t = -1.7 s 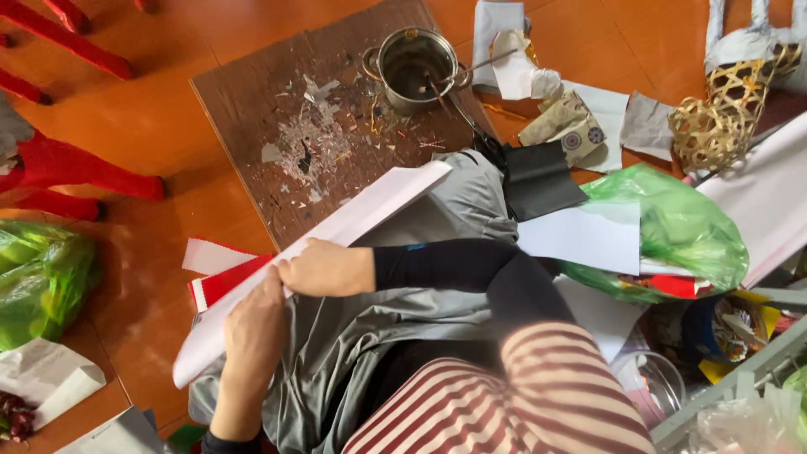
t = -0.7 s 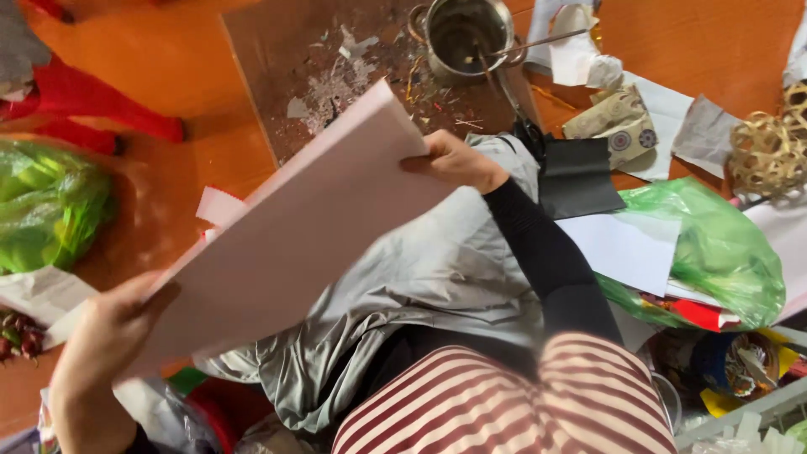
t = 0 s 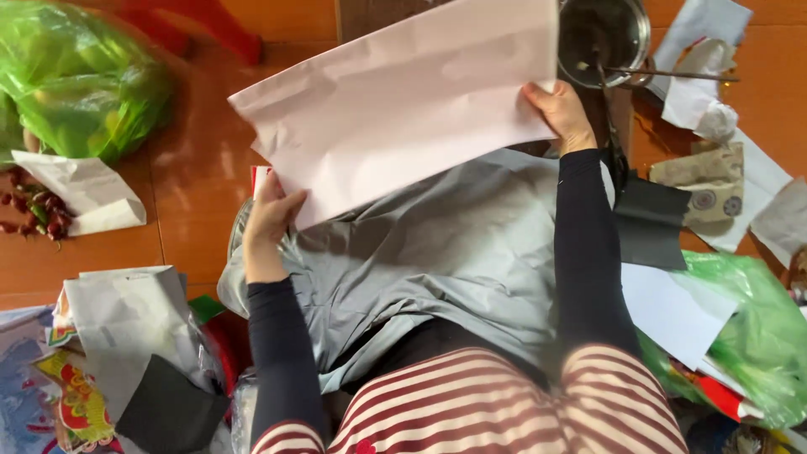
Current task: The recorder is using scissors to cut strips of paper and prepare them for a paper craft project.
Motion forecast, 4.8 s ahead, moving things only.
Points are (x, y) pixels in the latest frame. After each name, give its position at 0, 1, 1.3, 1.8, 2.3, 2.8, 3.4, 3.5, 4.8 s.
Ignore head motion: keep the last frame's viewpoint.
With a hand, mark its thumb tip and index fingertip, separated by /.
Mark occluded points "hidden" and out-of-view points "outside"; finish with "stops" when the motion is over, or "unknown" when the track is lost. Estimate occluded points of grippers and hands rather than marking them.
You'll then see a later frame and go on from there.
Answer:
large folded pale pink paper sheet: (403, 107) (392, 119) (396, 118) (392, 124) (386, 116) (394, 115) stops
black-handled pinking scissors: (614, 145) (614, 145) (614, 145) (622, 141) (693, 172) (316, 238) (307, 212) (310, 212) (286, 178)
left hand: (302, 189)/(290, 162) (315, 176)/(297, 150) (318, 180)/(303, 154) (311, 190)/(311, 185) (310, 191)/(311, 181) (335, 193)/(324, 177) (333, 193)/(320, 176) (333, 194)/(319, 176) (324, 184)/(296, 154)
right hand: (526, 85)/(520, 87) (510, 150)/(517, 103) (530, 135)/(530, 101) (599, 176)/(618, 167) (643, 199)/(678, 171) (360, 243)/(359, 252) (338, 226)/(348, 231) (337, 231)/(346, 236) (323, 199)/(332, 214)

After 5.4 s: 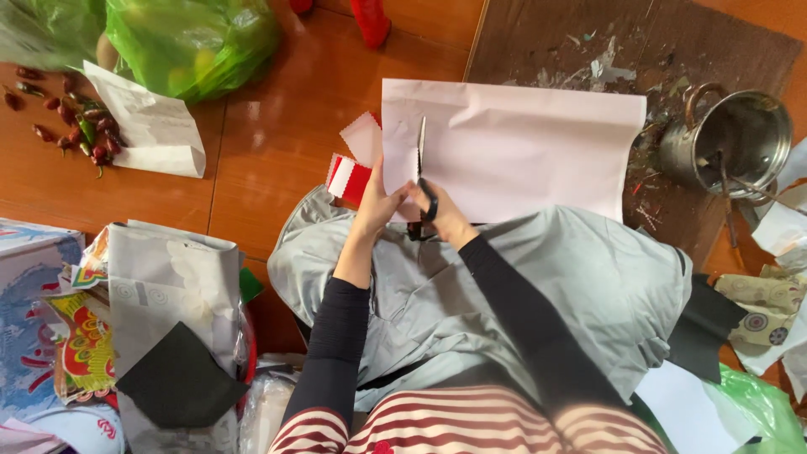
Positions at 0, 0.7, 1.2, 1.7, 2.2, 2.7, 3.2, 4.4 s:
large folded pale pink paper sheet: (509, 151) (505, 148) (516, 153) (546, 137) stops
black-handled pinking scissors: (420, 180) (417, 153) (424, 126) (451, 166) (542, 279) (520, 272) stops
pale pink zigzag-edged paper strip: hidden hidden (399, 147) (372, 136) (342, 135) (363, 161) (303, 153) (303, 165)
folded red paper piece with zigzag edge: (348, 179) (348, 179) (348, 179) (348, 179) (348, 179) (375, 177) (345, 159) (359, 188)
short pale pink paper piece: (362, 137) (362, 137) (362, 137) (362, 137) (362, 137) (362, 137) (328, 119) (340, 144)
left hand: (407, 191)/(390, 151) (404, 188)/(386, 148) (408, 185)/(395, 146) (360, 163)/(339, 125) (336, 160)/(292, 138) (406, 189)/(400, 146) (353, 156)/(337, 119) (428, 167)/(417, 161)
right hand: (410, 184)/(406, 195) (398, 165)/(404, 166) (404, 138)/(422, 108) (435, 182)/(451, 136) (525, 291)/(537, 248) (502, 287)/(518, 245) stops

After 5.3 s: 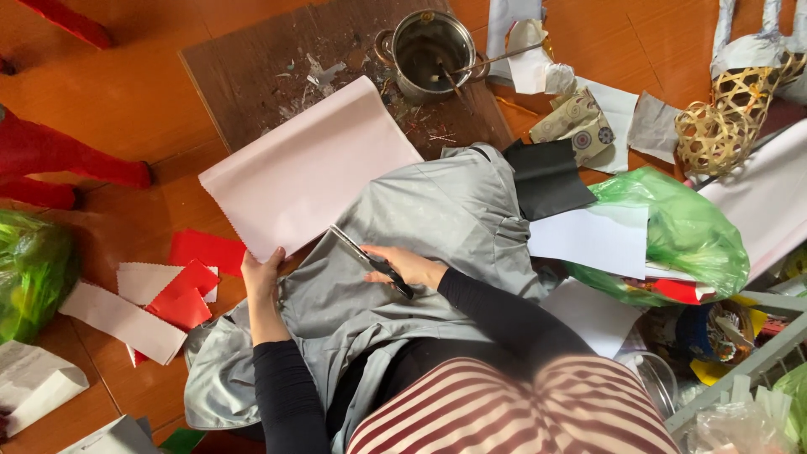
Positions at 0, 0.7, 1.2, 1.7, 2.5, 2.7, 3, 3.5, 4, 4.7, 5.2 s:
large folded pale pink paper sheet: (309, 166) (303, 183) (304, 186) (303, 185) (303, 194) (306, 192) (302, 191) (301, 190) (313, 180) (331, 166) (331, 166)
black-handled pinking scissors: (375, 262) (338, 295) (313, 286) (311, 285) (298, 274) (295, 258) (293, 257) (275, 238) (261, 216) (349, 227) (412, 234)
pale pink zigzag-edged paper strip: hidden hidden hidden hidden hidden hidden hidden hidden (247, 235) (144, 298) (161, 328)
left hand: (281, 247)/(267, 237) (284, 264)/(272, 254) (289, 265)/(277, 256) (290, 267)/(275, 256) (281, 265)/(250, 248) (284, 265)/(249, 250) (280, 265)/(248, 247) (276, 266)/(245, 247) (278, 262)/(244, 245) (176, 318)/(136, 312) (284, 247)/(270, 252)
right hand: (365, 281)/(357, 248) (337, 300)/(332, 283) (305, 294)/(310, 272) (299, 301)/(306, 270) (287, 285)/(289, 263) (283, 273)/(289, 247) (284, 269)/(285, 244) (263, 250)/(266, 224) (248, 234)/(255, 204) (347, 244)/(335, 206) (410, 250)/(398, 218)

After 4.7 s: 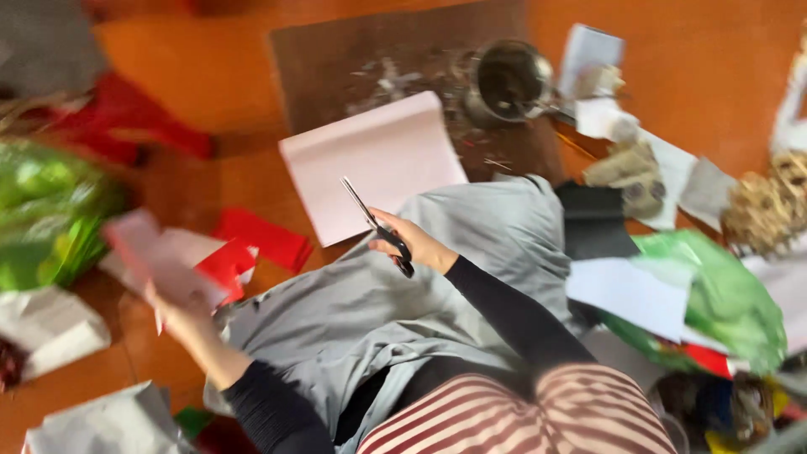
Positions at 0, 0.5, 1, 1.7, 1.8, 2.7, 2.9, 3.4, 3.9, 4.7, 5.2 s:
large folded pale pink paper sheet: (372, 164) (372, 164) (373, 165) (374, 169) (371, 170) (357, 183) (356, 179) (354, 174) (351, 178) (360, 175) (372, 173)
black-handled pinking scissors: (378, 228) (438, 246) (437, 246) (434, 248) (434, 251) (359, 271) (359, 270) (349, 251) (338, 236) (330, 203) (324, 186)
pale pink zigzag-edged paper strip: (164, 262) (178, 295) stops
left hand: (190, 288)/(153, 275) (304, 235)/(289, 238) (317, 233)/(300, 236) (332, 232)/(310, 223) (330, 234)/(309, 222) (338, 251)/(320, 240) (337, 251)/(320, 240) (335, 247)/(302, 233) (330, 245)/(301, 226) (330, 247)/(307, 225) (332, 248)/(309, 223)
right hand: (375, 245)/(368, 205) (436, 261)/(426, 228) (433, 260)/(423, 225) (431, 263)/(421, 228) (433, 268)/(422, 231) (357, 276)/(354, 258) (350, 286)/(352, 257) (339, 267)/(340, 234) (329, 252)/(332, 223) (321, 219)/(325, 191) (312, 199)/(320, 173)

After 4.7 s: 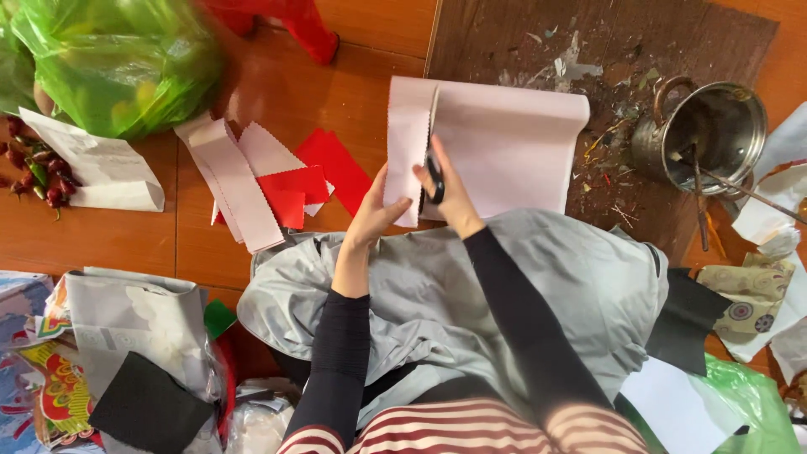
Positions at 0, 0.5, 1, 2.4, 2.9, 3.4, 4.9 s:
large folded pale pink paper sheet: (492, 149) (506, 153) (508, 158) (476, 167) (475, 180) (474, 172) (476, 159)
black-handled pinking scissors: (432, 151) (436, 127) (462, 198) (473, 283) (437, 265) (443, 241) (442, 168)
pale pink zigzag-edged paper strip: hidden (411, 153) (251, 168) (239, 203) stops
left hand: (409, 201)/(395, 160) (411, 204)/(398, 161) (270, 219)/(230, 182) (420, 208)/(415, 186) (427, 217)/(414, 194) (430, 207)/(416, 185) (424, 208)/(413, 169)
right hand: (415, 166)/(433, 133) (416, 138)/(437, 106) (449, 217)/(464, 169) (471, 308)/(470, 256) (437, 275)/(437, 244) (438, 261)/(438, 223) (430, 186)/(445, 152)

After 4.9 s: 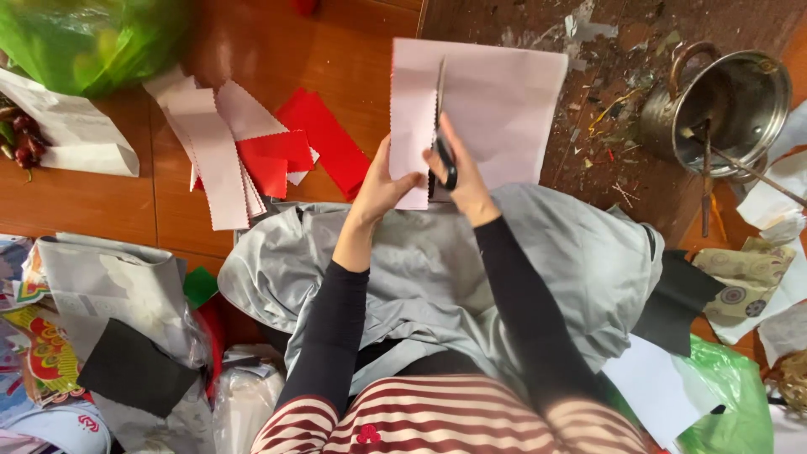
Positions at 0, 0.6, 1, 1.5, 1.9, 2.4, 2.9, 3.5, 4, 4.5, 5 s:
large folded pale pink paper sheet: (477, 124) (504, 128) (506, 133) (505, 138) (485, 141) (480, 139) (482, 134) (484, 130) (483, 127) (505, 132) (513, 114)
black-handled pinking scissors: (439, 132) (447, 110) (461, 147) (497, 256) (441, 288) (447, 239) (446, 216) (453, 182) (455, 146) (468, 126) (481, 122)
pale pink zigzag-edged paper strip: hidden (420, 124) (284, 130) (274, 147) stops
pale pink zigzag-edged paper strip: hidden hidden hidden hidden hidden hidden hidden hidden hidden (443, 126) (383, 111)
left hand: (418, 177)/(408, 132) (426, 174)/(404, 132) (325, 175)/(278, 139) (443, 171)/(435, 167) (431, 185)/(425, 156) (432, 189)/(418, 145) (433, 190)/(417, 137) (437, 189)/(418, 138) (434, 189)/(415, 139) (436, 194)/(418, 142) (358, 183)/(350, 124)
right hand: (424, 152)/(444, 113) (428, 126)/(454, 85) (441, 172)/(465, 123) (491, 280)/(501, 233) (438, 305)/(440, 264) (435, 254)/(449, 213) (429, 228)/(448, 192) (434, 190)/(454, 152) (434, 158)/(461, 122) (445, 137)/(474, 98) (464, 141)/(493, 95)

